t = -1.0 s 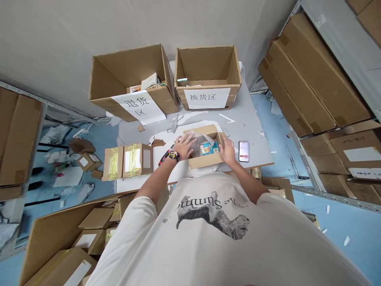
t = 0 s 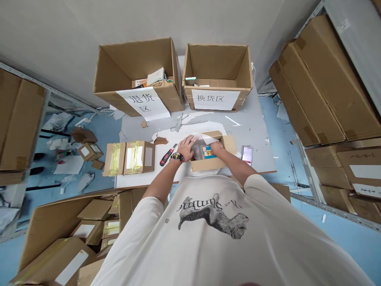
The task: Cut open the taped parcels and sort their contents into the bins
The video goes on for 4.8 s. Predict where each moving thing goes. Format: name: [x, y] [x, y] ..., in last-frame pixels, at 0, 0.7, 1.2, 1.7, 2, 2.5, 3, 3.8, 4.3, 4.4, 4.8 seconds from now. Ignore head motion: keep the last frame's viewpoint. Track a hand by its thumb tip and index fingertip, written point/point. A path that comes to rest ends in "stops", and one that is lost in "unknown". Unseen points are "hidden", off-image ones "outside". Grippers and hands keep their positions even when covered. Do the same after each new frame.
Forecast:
colorful flat product packet: [209, 151] [214, 145] [213, 145] [213, 146] [211, 146] [207, 141] [205, 140] [201, 144] stops
translucent padding sheet: [199, 146] [199, 146] [210, 148] stops
left hand: [192, 151]/[197, 138] [195, 146]/[197, 137] [203, 137]/[202, 141] [202, 138]/[199, 141] [202, 137]/[199, 141] [195, 133]/[191, 137] [191, 131]/[190, 135] [191, 136]/[190, 128] [192, 133]/[192, 135] [194, 133]/[193, 134] [191, 133]/[191, 137]
right hand: [211, 153]/[210, 148] [223, 143]/[220, 143] [220, 146]/[219, 145] [220, 146]/[220, 144] [221, 145]/[221, 143] [219, 143]/[219, 146] [218, 146]/[219, 147] [214, 151]/[217, 146] [209, 156]/[208, 157] [211, 156]/[209, 157] [214, 154]/[210, 152]

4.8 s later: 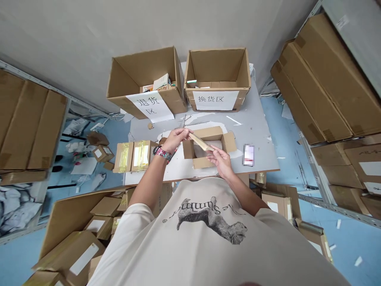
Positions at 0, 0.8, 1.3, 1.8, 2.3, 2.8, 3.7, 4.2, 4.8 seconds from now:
open cardboard box: [208, 149] [208, 149] [208, 149] [208, 149] [208, 149] [208, 148] [205, 148] [206, 148] [200, 158]
colorful flat product packet: [199, 142] [191, 145] [187, 140] [182, 142] [155, 91] [143, 87] stops
left hand: [191, 131]/[192, 135] [184, 134]/[185, 139] [176, 132]/[185, 130] [176, 142]/[177, 140] [150, 101]/[150, 101] [182, 134]/[180, 130] [191, 149]/[188, 144] [194, 159]/[186, 149] [180, 158]/[180, 163]
right hand: [213, 150]/[210, 149] [199, 150]/[202, 149] [205, 154]/[200, 150] [202, 146]/[198, 141] [202, 147]/[200, 145] [224, 146]/[223, 142] [221, 147]/[220, 143] [219, 153]/[221, 148] [214, 168]/[215, 168]

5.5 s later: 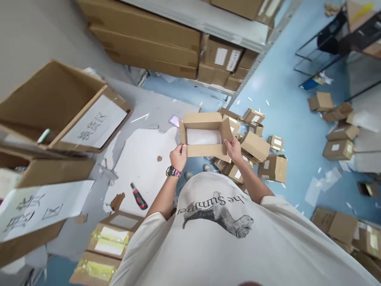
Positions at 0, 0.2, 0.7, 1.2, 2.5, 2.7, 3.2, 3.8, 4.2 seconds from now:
open cardboard box: [204, 135] [238, 127] [307, 148] [276, 135] hidden hidden hidden hidden hidden
small parcel with yellow tape: [116, 234] [116, 234] [116, 234] [116, 234] [116, 234] [116, 234] [122, 237] [130, 218] [144, 175]
left hand: [184, 145]/[187, 149] [215, 131]/[215, 134] [274, 140]/[281, 133] [237, 140]/[240, 135] [138, 245]/[135, 239] [143, 256]/[142, 250] [152, 235]/[148, 235] [143, 226]/[135, 231] [148, 194]/[139, 190]
right hand: [224, 139]/[224, 142] [258, 136]/[256, 137] [325, 167]/[335, 163] [280, 135]/[279, 130] [110, 228]/[110, 225] [120, 268]/[117, 265] [117, 229]/[109, 235] [128, 202]/[122, 199] [153, 161]/[150, 158]

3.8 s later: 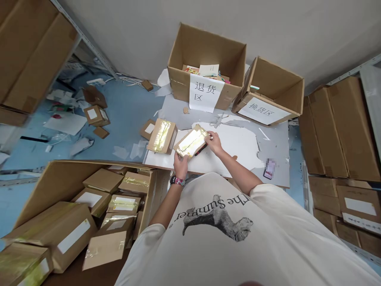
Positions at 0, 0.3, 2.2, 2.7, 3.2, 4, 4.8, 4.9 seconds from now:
small parcel with yellow tape: [192, 143] [225, 147] [233, 150] [236, 146] [245, 153] [226, 150] [236, 153] [238, 150]
left hand: [186, 155]/[180, 148] [212, 153]/[212, 145] [217, 149]/[218, 148] [234, 150]/[236, 147] [239, 159]/[244, 155] [214, 151]/[211, 144] [220, 155]/[219, 156] [223, 156]/[221, 151]
right hand: [205, 139]/[205, 133] [237, 152]/[238, 148] [251, 155]/[248, 156] [245, 159]/[244, 155] [257, 154]/[251, 153] [241, 153]/[239, 151] [250, 155]/[247, 152] [254, 154]/[251, 151]

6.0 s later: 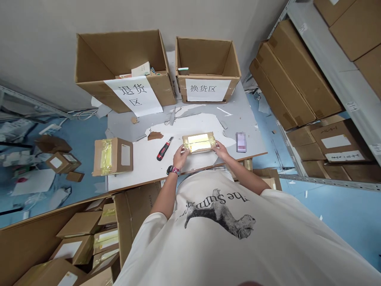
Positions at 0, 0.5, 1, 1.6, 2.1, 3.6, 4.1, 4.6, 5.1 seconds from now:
red and black utility knife: [164, 149] [164, 149] [164, 149] [166, 147] [167, 150] [214, 145] [203, 137] [195, 137] [193, 138]
left hand: [189, 149]/[185, 145] [181, 150]/[182, 150] [180, 151]/[180, 152] [166, 156]/[163, 150] [170, 156]/[167, 155] [185, 147]/[177, 135] [184, 146]/[180, 140] [184, 145]/[181, 141] [184, 146]/[182, 143]
right hand: [211, 146]/[211, 141] [211, 145]/[211, 145] [211, 142]/[213, 145] [211, 144]/[210, 142] [204, 134]/[201, 132] [211, 140]/[211, 139] [204, 138]/[199, 135] [195, 140]/[191, 141] [192, 142]/[189, 142]

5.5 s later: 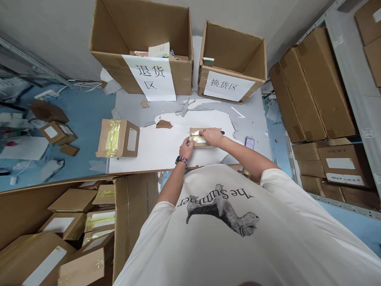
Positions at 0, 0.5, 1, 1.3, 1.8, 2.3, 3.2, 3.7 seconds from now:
red and black utility knife: [208, 133] [211, 134] [214, 132] [220, 135] [222, 137] [234, 139] [245, 142] [247, 144]
left hand: [193, 140]/[191, 137] [193, 140]/[191, 138] [193, 141]/[191, 138] [194, 140]/[192, 139] [203, 143]/[200, 130] stops
right hand: [204, 137]/[201, 136] [206, 138]/[203, 137] [209, 137]/[207, 137] [214, 138]/[213, 138] [215, 140]/[214, 139] [228, 143]/[226, 142] [239, 146]/[236, 144] [242, 147]/[239, 145]

